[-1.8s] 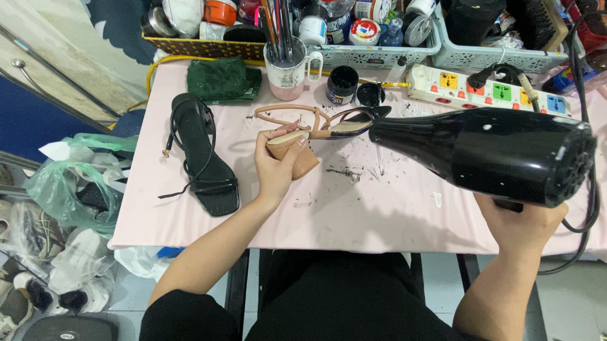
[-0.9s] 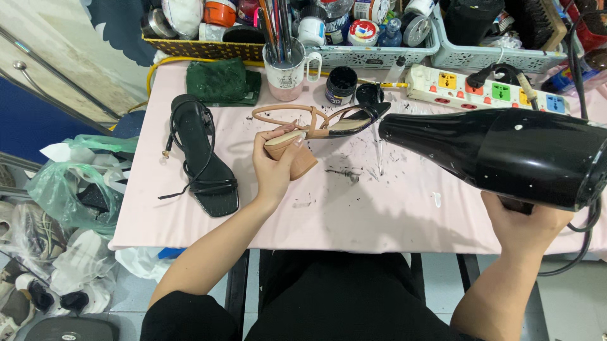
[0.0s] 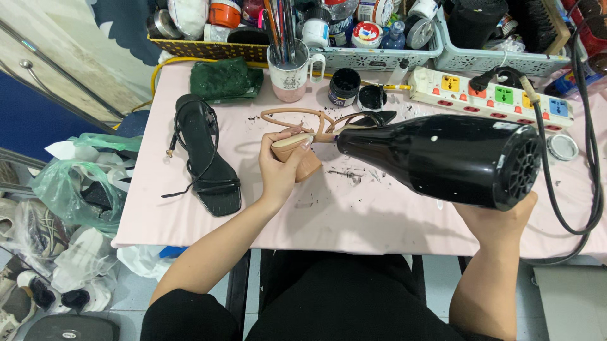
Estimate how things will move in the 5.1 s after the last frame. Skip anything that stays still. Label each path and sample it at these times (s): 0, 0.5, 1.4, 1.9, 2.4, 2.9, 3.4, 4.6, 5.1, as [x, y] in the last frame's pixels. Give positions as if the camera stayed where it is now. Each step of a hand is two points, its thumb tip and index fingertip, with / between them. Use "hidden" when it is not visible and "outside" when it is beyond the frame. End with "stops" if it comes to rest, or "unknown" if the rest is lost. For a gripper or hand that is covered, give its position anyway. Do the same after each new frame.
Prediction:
black hair dryer: [455, 159] [462, 152] [513, 154] [462, 153] [514, 147] [474, 153] [480, 152] [512, 146] [505, 165]
left hand: [305, 144]/[290, 138] [305, 144]/[290, 138] [306, 144]/[291, 137] [307, 145]/[292, 138] [306, 144]/[291, 138] [308, 144]/[293, 138] [303, 142]/[290, 136] [303, 142]/[290, 136] [284, 133]/[298, 130]
right hand: [447, 174]/[473, 164] [449, 175]/[479, 162] [493, 188]/[510, 179] [449, 177]/[478, 167] [500, 183]/[514, 180] [463, 181]/[488, 173] [468, 179]/[490, 170] [498, 182]/[514, 179] [472, 179]/[516, 167]

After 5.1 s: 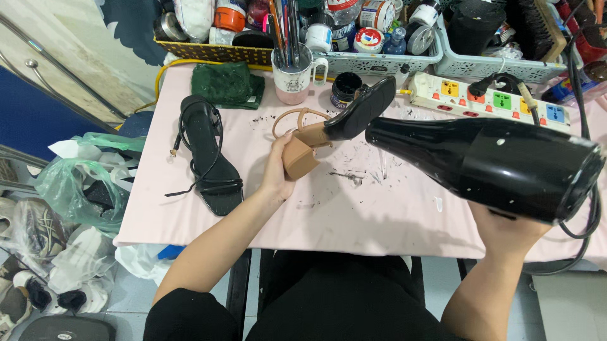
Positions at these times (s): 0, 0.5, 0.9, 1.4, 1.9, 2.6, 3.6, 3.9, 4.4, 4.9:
black hair dryer: [503, 167] [503, 190] [505, 186] [510, 171] [474, 176] [504, 172] [490, 136] [502, 135] stops
tan and black heeled sandal: [330, 129] [331, 127] [330, 130] [326, 126] [328, 132] [334, 138] [332, 132] [335, 131] [331, 131] [314, 127]
thin clear-handled paintbrush: [381, 152] [381, 152] [381, 152] [381, 152] [381, 152] [381, 152] [381, 152] [381, 152] [392, 134] [426, 118]
left hand: [286, 135]/[300, 133] [286, 134]/[305, 136] [287, 136]/[305, 136] [283, 134]/[297, 131] [307, 146]/[292, 138] [317, 154]/[299, 143] [319, 157]/[300, 145] [318, 161]/[304, 129] [312, 160]/[292, 130] [268, 120]/[268, 117]
right hand: [470, 180]/[512, 169] [506, 200]/[511, 175] [497, 204]/[520, 177] [470, 189]/[523, 171] [451, 193]/[498, 171] [475, 188]/[513, 177] [480, 162]/[491, 165] [441, 166]/[448, 151] [385, 150]/[393, 129] [420, 124]/[409, 120]

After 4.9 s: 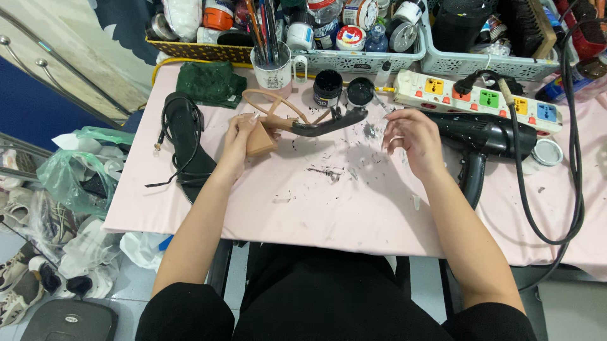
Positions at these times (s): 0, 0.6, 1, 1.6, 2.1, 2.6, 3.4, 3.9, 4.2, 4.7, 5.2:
tan and black heeled sandal: [299, 126] [308, 138] [316, 147] [316, 146] [322, 144] [323, 147] [322, 149] [325, 146] [327, 147] [326, 142] [317, 147]
thin clear-handled paintbrush: [398, 117] [407, 117] [391, 106] [398, 100] [394, 102] [391, 102] [416, 101] [438, 118] [441, 147] [432, 161] [455, 166]
left hand: [252, 119]/[254, 116] [281, 149]/[271, 115] [288, 165]/[284, 128] [282, 142]/[274, 128] [274, 109]/[282, 110] [287, 111]/[293, 112] [319, 157]/[313, 135] [309, 134]/[305, 125] [321, 150]/[305, 144] [308, 140]/[282, 93] [307, 141]/[277, 115]
right hand: [402, 124]/[390, 119] [400, 116]/[398, 111] [376, 102]/[382, 102] [391, 93]/[395, 100] [387, 96]/[389, 101] [382, 99]/[385, 100] [412, 91]/[405, 94] [448, 116]/[445, 118] [449, 146]/[447, 150] [440, 159]/[438, 161] [467, 162]/[461, 164]

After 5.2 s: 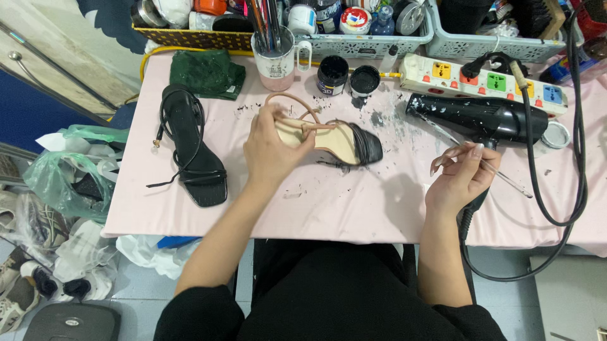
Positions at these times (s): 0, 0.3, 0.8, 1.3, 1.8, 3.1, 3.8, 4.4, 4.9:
tan and black heeled sandal: [322, 139] [322, 149] [332, 148] [332, 151] [328, 151] [322, 144] stops
thin clear-handled paintbrush: [470, 154] [472, 155] [479, 155] [474, 154] [473, 154] [373, 134] [357, 132] stops
left hand: [311, 133]/[279, 107] [305, 155]/[269, 132] [340, 160]/[320, 142] [311, 137]/[272, 96] [320, 146]/[300, 142] [312, 137]/[308, 148] stops
right hand: [479, 149]/[472, 151] [478, 150]/[473, 151] [483, 150]/[479, 151] [481, 148]/[475, 151] [478, 149]/[473, 153] [367, 130]/[370, 132] [349, 131]/[355, 130] stops

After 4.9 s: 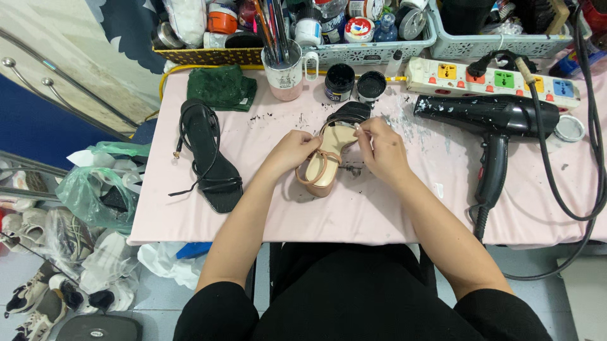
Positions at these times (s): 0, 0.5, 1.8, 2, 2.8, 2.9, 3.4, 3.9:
left hand: [322, 139]/[317, 152] [322, 140]/[319, 152] [320, 139]/[313, 154] [321, 137]/[312, 153] [326, 146]/[308, 143] [327, 150]/[309, 151] [324, 147]/[308, 159] [325, 146]/[305, 160]

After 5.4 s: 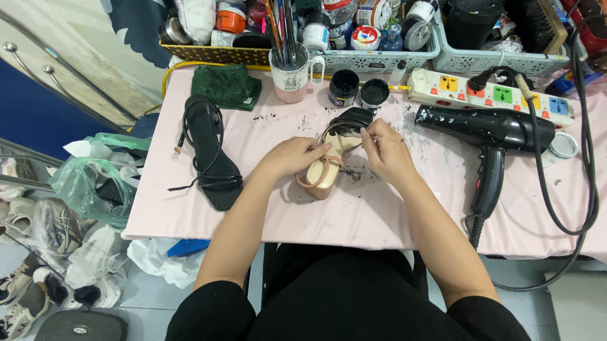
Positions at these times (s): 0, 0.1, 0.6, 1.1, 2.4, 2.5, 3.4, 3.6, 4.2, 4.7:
thin clear-handled paintbrush: [370, 137] [374, 134] [363, 138] [383, 133] [392, 136] [390, 139] [397, 141] [399, 142] [401, 143] [404, 142]
left hand: [329, 148]/[311, 160] [328, 148]/[309, 161] [327, 152]/[310, 162] [329, 152]/[311, 163] [331, 154]/[312, 161] [330, 153]/[312, 161] [326, 158]/[314, 169] [327, 155]/[316, 163] [331, 154]/[324, 161] [336, 156]/[325, 160]
right hand: [363, 132]/[371, 137] [367, 130]/[373, 134] [356, 136]/[362, 140] [368, 129]/[372, 131] [387, 135]/[391, 131] [382, 139]/[387, 138] [393, 141]/[395, 138] [395, 142]/[396, 140] [398, 144]/[399, 143] [400, 142]/[403, 141]

